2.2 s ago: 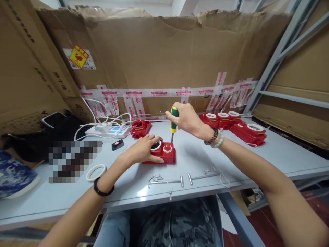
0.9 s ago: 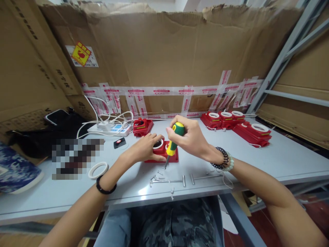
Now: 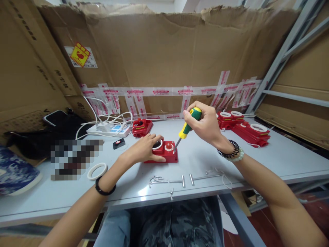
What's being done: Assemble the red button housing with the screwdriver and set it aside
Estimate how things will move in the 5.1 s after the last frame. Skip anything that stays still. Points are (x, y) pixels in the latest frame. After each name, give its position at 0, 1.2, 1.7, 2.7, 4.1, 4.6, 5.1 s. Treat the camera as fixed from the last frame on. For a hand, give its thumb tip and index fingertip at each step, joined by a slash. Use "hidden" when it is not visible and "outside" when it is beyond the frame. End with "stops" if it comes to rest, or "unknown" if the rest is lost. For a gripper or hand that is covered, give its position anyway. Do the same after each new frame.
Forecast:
green and yellow screwdriver: (186, 128) (176, 136) (175, 131) stops
left hand: (166, 160)/(163, 142) (166, 160)/(165, 142) (165, 160)/(163, 142) (174, 134)/(170, 132) (176, 136)/(171, 135) (174, 136)/(166, 133) (178, 137)/(174, 133)
right hand: (184, 112)/(188, 117) (166, 134)/(170, 136) (167, 119)/(168, 120) (168, 122)/(163, 113) (170, 126)/(167, 118) (164, 123)/(169, 121) (167, 119)/(176, 120)

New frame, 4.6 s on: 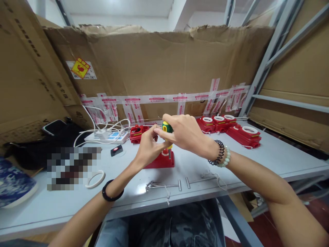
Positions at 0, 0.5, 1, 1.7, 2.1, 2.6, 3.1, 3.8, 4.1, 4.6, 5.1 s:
green and yellow screwdriver: (168, 135) (169, 135) (167, 135) (167, 138) (169, 135) (172, 134) (214, 140) (219, 157) (216, 156) (225, 152) (227, 150)
red button housing with white ring: (160, 159) (160, 159) (160, 159) (160, 159) (160, 159) (161, 155) (154, 154) (162, 154) stops
left hand: (169, 140)/(161, 138) (173, 141)/(169, 138) (171, 139)/(170, 136) (172, 139)/(167, 139) (173, 139)/(170, 139) (162, 154)/(160, 143) (154, 143)/(158, 141) (160, 153)/(169, 144) (161, 154)/(169, 145) (207, 180)/(207, 170) (200, 169)/(201, 165)
right hand: (158, 129)/(163, 126) (162, 125)/(170, 125) (164, 130)/(162, 124) (162, 130)/(157, 128) (161, 126)/(169, 124) (164, 122)/(171, 124) (209, 128)/(214, 130) (216, 145)/(219, 147) (213, 145)/(216, 147) (224, 140)/(228, 141) (231, 135)/(234, 137)

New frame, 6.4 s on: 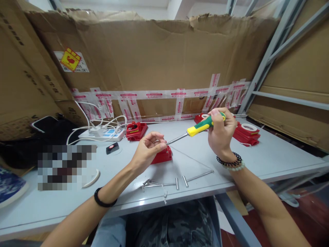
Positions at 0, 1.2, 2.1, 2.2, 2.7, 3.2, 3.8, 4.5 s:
green and yellow screwdriver: (198, 128) (199, 129) (200, 126) (200, 125) (193, 130) (192, 134) (191, 136) (184, 142)
red button housing with white ring: (160, 154) (160, 154) (160, 154) (160, 154) (150, 147) (149, 146) (150, 148) (152, 152)
left hand: (167, 144)/(162, 138) (165, 140)/(161, 137) (164, 139)/(162, 135) (165, 149)/(162, 134) (151, 159)/(150, 139) (149, 159)/(148, 138) (152, 158)/(149, 139) (156, 158)/(155, 140)
right hand: (212, 110)/(210, 115) (216, 113)/(214, 118) (215, 112)/(214, 116) (213, 111)/(212, 115) (203, 117)/(202, 121) (203, 120)/(203, 123) (202, 122)/(201, 126) (188, 134)/(190, 135)

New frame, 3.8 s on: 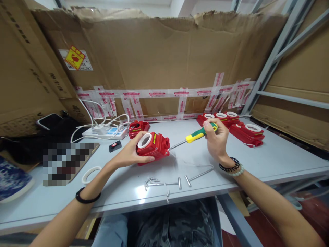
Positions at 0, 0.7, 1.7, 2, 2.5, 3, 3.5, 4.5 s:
green and yellow screwdriver: (195, 136) (187, 142) (193, 122) (188, 114) (187, 112) (187, 113) (185, 114) (214, 164)
left hand: (154, 157)/(152, 138) (159, 157)/(157, 139) (170, 150)/(174, 145) (168, 145)/(172, 139) (165, 145)/(169, 139) (165, 145)/(170, 141) (166, 146)/(170, 141) (166, 142)/(169, 139)
right hand: (206, 122)/(205, 126) (191, 133)/(193, 134) (194, 104)/(198, 113) (191, 91)/(190, 97) (189, 102)/(189, 100) (188, 101)/(188, 102) (183, 98)/(186, 98) (209, 171)/(205, 168)

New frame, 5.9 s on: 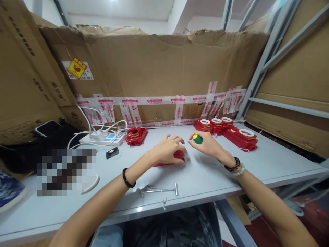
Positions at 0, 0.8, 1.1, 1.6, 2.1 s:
green and yellow screwdriver: (197, 139) (185, 149) (198, 150) (236, 147) (234, 139)
red button housing with white ring: (171, 156) (169, 152) (182, 151) (222, 145) (226, 139)
left hand: (182, 161)/(185, 154) (151, 155)/(154, 146) (151, 156)/(153, 147) (151, 158)/(152, 149) (151, 159)/(153, 149)
right hand: (189, 141)/(189, 141) (178, 156)/(172, 144) (191, 155)/(187, 142) (228, 148)/(230, 139) (228, 139)/(237, 137)

